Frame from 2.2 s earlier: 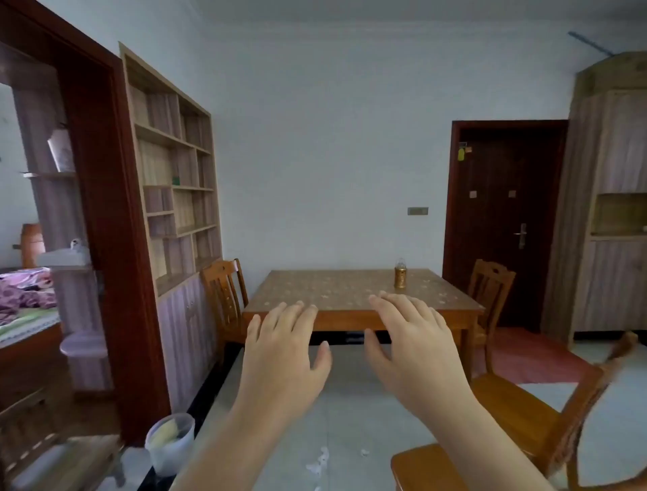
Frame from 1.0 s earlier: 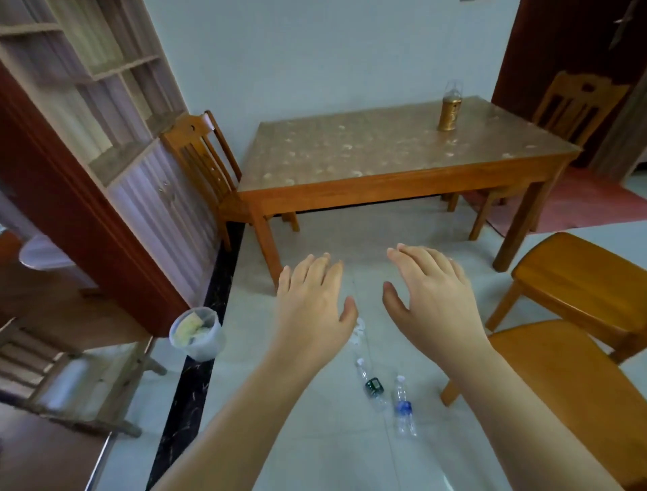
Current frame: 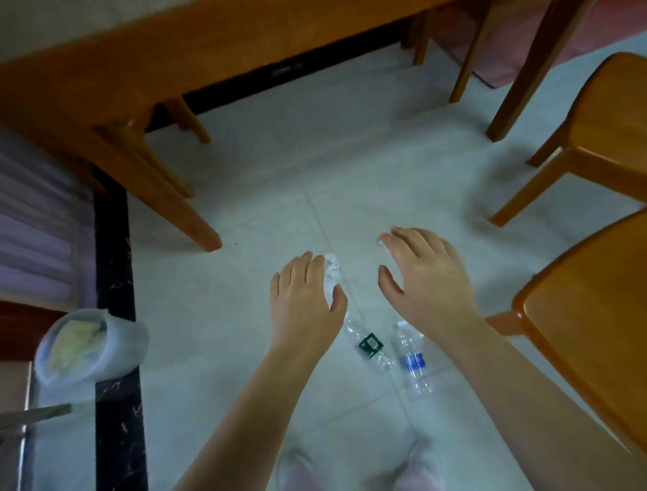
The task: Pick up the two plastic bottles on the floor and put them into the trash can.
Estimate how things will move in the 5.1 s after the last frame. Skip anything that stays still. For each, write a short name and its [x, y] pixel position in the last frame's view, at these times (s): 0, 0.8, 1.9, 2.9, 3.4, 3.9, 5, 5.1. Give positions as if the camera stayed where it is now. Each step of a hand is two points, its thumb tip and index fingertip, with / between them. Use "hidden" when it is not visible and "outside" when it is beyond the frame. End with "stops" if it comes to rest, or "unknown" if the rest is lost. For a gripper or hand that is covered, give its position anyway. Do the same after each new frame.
clear plastic bottle with green label: [369, 344] [369, 344] [366, 343] [361, 316] [321, 283] [171, 308] outside outside
clear plastic bottle with blue label: [413, 361] [413, 361] [411, 358] [414, 325] [400, 286] [270, 269] outside outside
left hand: [335, 287]/[322, 268] [366, 326]/[354, 313] [377, 343]/[350, 329] [375, 317]/[343, 299] [344, 283]/[291, 257] [184, 299]/[116, 290] outside outside
right hand: [385, 262]/[388, 241] [405, 333]/[409, 321] [402, 351]/[416, 330] [400, 315]/[419, 288] [378, 270]/[405, 223] [223, 262]/[256, 190] outside outside

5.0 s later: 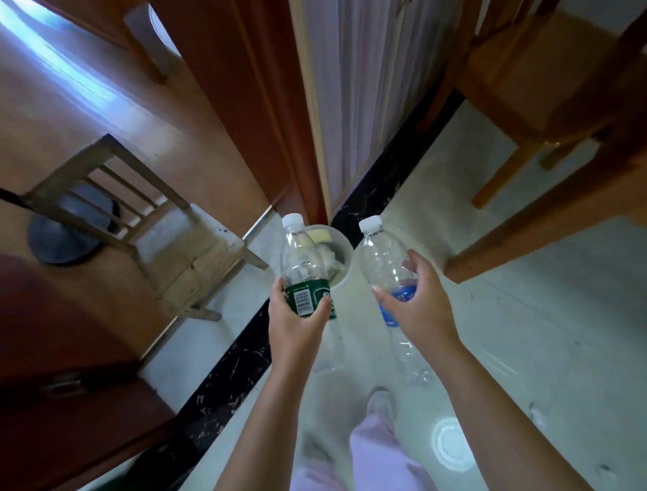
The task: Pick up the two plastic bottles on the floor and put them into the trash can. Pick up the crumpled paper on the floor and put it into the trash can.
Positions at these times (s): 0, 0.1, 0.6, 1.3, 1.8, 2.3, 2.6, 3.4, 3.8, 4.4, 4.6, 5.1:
clear plastic bottle with green label: [307, 294] [297, 283] [295, 267] [308, 261] [314, 267] stops
clear plastic bottle with blue label: [397, 300] [379, 287] [336, 271] [334, 269] stops
left hand: [331, 296]/[285, 272] [319, 277]/[275, 261] [305, 264]/[285, 253] [317, 257]/[300, 253] [308, 261]/[299, 253] [309, 262]/[302, 249] [334, 254]/[329, 244] [538, 423]/[524, 382] outside outside outside outside
right hand: [373, 283]/[407, 247] [356, 272]/[386, 239] [323, 257]/[344, 241] [324, 253]/[340, 247] [319, 251]/[332, 247] [327, 259]/[336, 244] [348, 260]/[358, 245] [560, 469]/[594, 454] outside outside outside outside

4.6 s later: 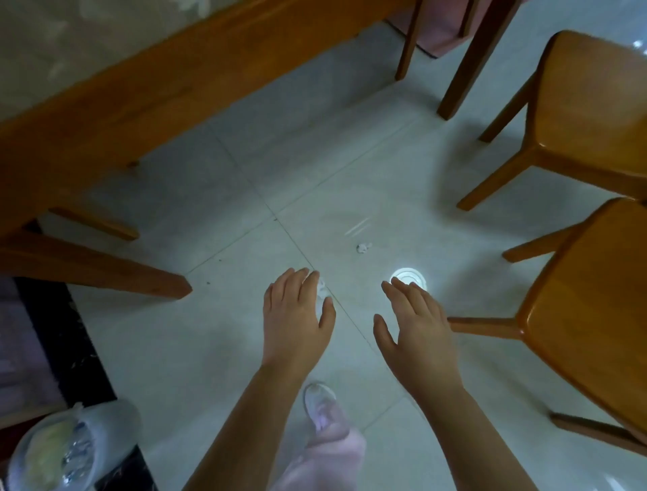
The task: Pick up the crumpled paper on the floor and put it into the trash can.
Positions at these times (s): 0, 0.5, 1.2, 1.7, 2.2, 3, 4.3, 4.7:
long twisted white tissue: [322, 288] [322, 288] [322, 288] [322, 288] [322, 288] [316, 281] [256, 292] [193, 369]
small crumpled white paper ball: [363, 247] [363, 247] [363, 247] [363, 247] [360, 261] [349, 273] [275, 246] [154, 339]
left hand: [326, 298]/[313, 282] [321, 277]/[310, 271] [329, 295]/[320, 289] [326, 293]/[319, 288] [329, 296]/[320, 293] [317, 286]/[315, 282] [238, 289]/[230, 278] [131, 409]/[120, 396]
right hand: [381, 316]/[388, 287] [358, 273]/[358, 254] [359, 272]/[355, 257] [356, 256]/[354, 242] [357, 266]/[355, 257] [348, 276]/[345, 271] [270, 256]/[265, 243] [154, 351]/[143, 332]

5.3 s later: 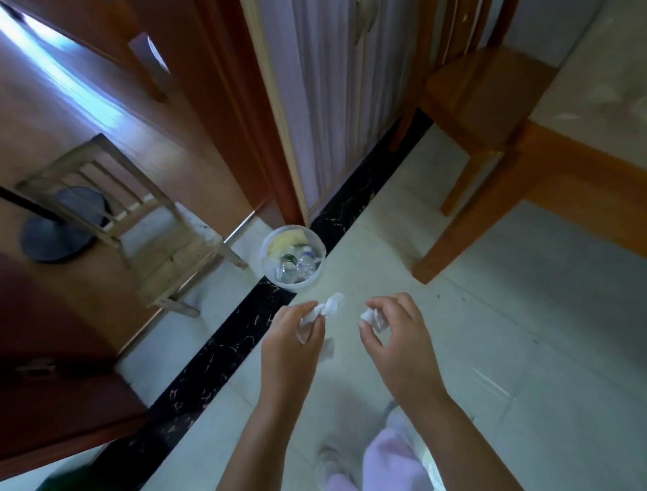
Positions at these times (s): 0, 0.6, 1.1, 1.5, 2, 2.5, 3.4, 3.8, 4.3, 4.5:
long twisted white tissue: [320, 312] [288, 265] [280, 257] [290, 251] stops
small crumpled white paper ball: [373, 318] [303, 229] [285, 216] [273, 210] [273, 210] hidden hidden hidden hidden hidden
left hand: [317, 318]/[318, 302] [266, 237]/[265, 232] [258, 226]/[255, 224] [260, 225]/[255, 222] [266, 228]/[261, 218] [324, 223]/[322, 219] [555, 458]/[540, 437] [494, 416]/[486, 403] [450, 392]/[451, 382] [452, 389]/[451, 379]
right hand: [362, 319]/[364, 306] [302, 237]/[302, 229] [284, 217]/[286, 208] [280, 218]/[283, 208] [290, 225]/[294, 211] [344, 235]/[353, 234] outside [502, 458]/[518, 455] [462, 427]/[477, 420] [457, 426]/[470, 415]

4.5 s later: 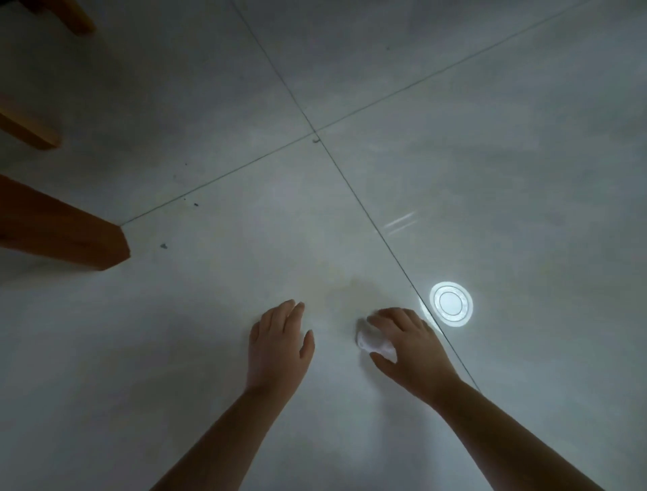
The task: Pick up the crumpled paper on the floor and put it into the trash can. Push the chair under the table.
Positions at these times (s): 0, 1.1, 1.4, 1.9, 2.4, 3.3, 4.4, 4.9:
flat crumpled white tissue: [375, 340] outside hidden hidden hidden hidden hidden hidden
left hand: [307, 333]/[299, 317] outside unknown
right hand: [376, 360]/[367, 322] [4, 325]/outside unknown

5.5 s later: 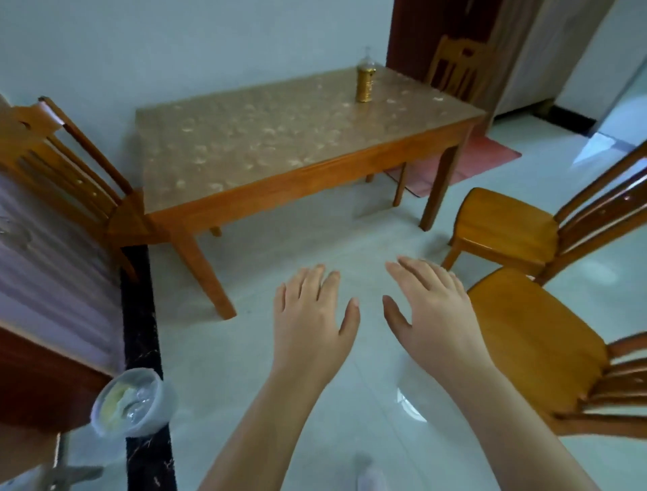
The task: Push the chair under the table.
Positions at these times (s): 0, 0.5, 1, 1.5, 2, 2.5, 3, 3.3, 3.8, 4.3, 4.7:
left hand: [349, 297]/[332, 283] [484, 408]/[449, 369] outside outside outside outside outside outside outside outside outside
right hand: [383, 301]/[391, 268] [526, 411]/[537, 368] outside outside outside outside outside outside outside outside outside

